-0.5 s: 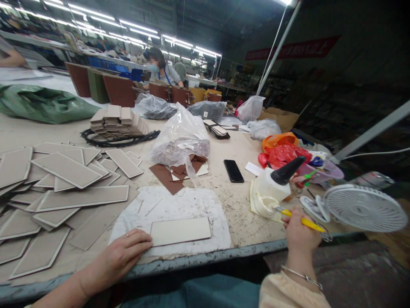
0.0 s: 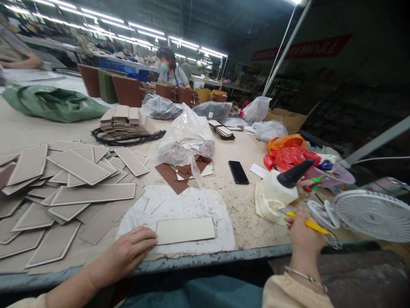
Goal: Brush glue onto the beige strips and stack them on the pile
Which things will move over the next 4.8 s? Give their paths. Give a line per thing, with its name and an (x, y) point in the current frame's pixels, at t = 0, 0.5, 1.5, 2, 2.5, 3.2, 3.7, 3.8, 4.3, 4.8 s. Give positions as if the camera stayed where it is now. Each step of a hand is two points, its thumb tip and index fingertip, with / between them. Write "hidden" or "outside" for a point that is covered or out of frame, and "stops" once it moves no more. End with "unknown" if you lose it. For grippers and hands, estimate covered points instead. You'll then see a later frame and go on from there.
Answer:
yellow-handled glue brush: (305, 222) (268, 230) (191, 236) (220, 233) (198, 238) (199, 238) (225, 236) (227, 236) (233, 232) (184, 238)
right hand: (301, 210)/(293, 216) (267, 225)/(258, 225) (184, 228)/(184, 239) (215, 225)/(215, 235) (192, 230)/(192, 242) (193, 231)/(193, 242) (218, 228)/(219, 239) (220, 228)/(221, 238) (225, 225)/(224, 233) (176, 236)/(173, 236)

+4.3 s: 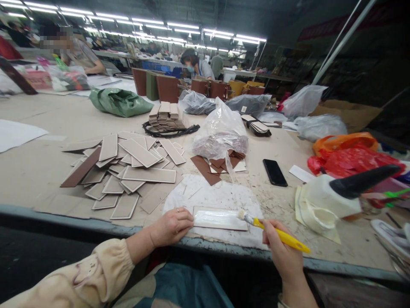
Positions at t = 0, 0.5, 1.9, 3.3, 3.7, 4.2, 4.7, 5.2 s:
yellow-handled glue brush: (272, 230) (221, 225) (269, 223) (263, 227) (257, 236) (272, 242) (269, 226) (259, 221)
plain beige strip: (154, 198) (154, 198) (154, 198) (137, 227) (193, 248) (217, 251) (227, 219) (223, 217)
left hand: (190, 227)/(196, 228) (190, 227)/(195, 229) (134, 213)/(134, 204) (112, 237)/(121, 228) (165, 256)/(169, 251) (179, 246)/(187, 262) (188, 224)/(196, 223) (189, 225)/(197, 225)
right hand: (263, 221)/(261, 230) (214, 221)/(210, 221) (273, 217)/(267, 220) (259, 224)/(254, 219) (242, 245)/(247, 235) (254, 236)/(261, 240) (255, 218)/(261, 222) (248, 215)/(252, 218)

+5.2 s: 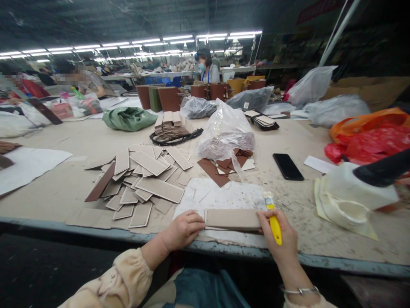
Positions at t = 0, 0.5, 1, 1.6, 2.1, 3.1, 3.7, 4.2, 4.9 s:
yellow-handled glue brush: (274, 220) (270, 220) (268, 220) (267, 220) (267, 220) (266, 220) (267, 219) (224, 228) (245, 222)
plain beige strip: (234, 218) (233, 218) (232, 218) (232, 218) (231, 219) (231, 219) (231, 219) (235, 219) (226, 219)
right hand: (261, 214)/(266, 218) (260, 213)/(264, 216) (258, 213)/(263, 216) (257, 213)/(261, 216) (257, 213)/(261, 217) (258, 215)/(258, 218) (259, 214)/(261, 219) (216, 239)/(218, 230) (236, 229)/(239, 217)

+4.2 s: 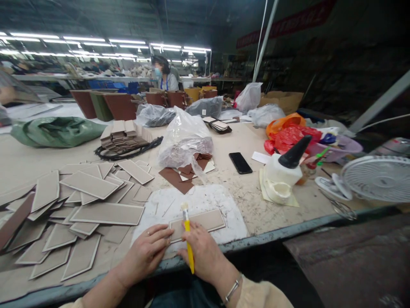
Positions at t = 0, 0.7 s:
yellow-handled glue brush: (188, 237) (210, 223)
right hand: (182, 252)/(182, 241) (204, 233)/(204, 221)

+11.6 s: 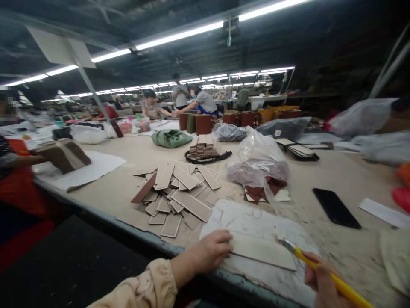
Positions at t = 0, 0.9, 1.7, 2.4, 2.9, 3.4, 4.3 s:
yellow-handled glue brush: hidden (262, 246) (318, 264) (266, 251) (317, 268) (267, 248) (272, 248)

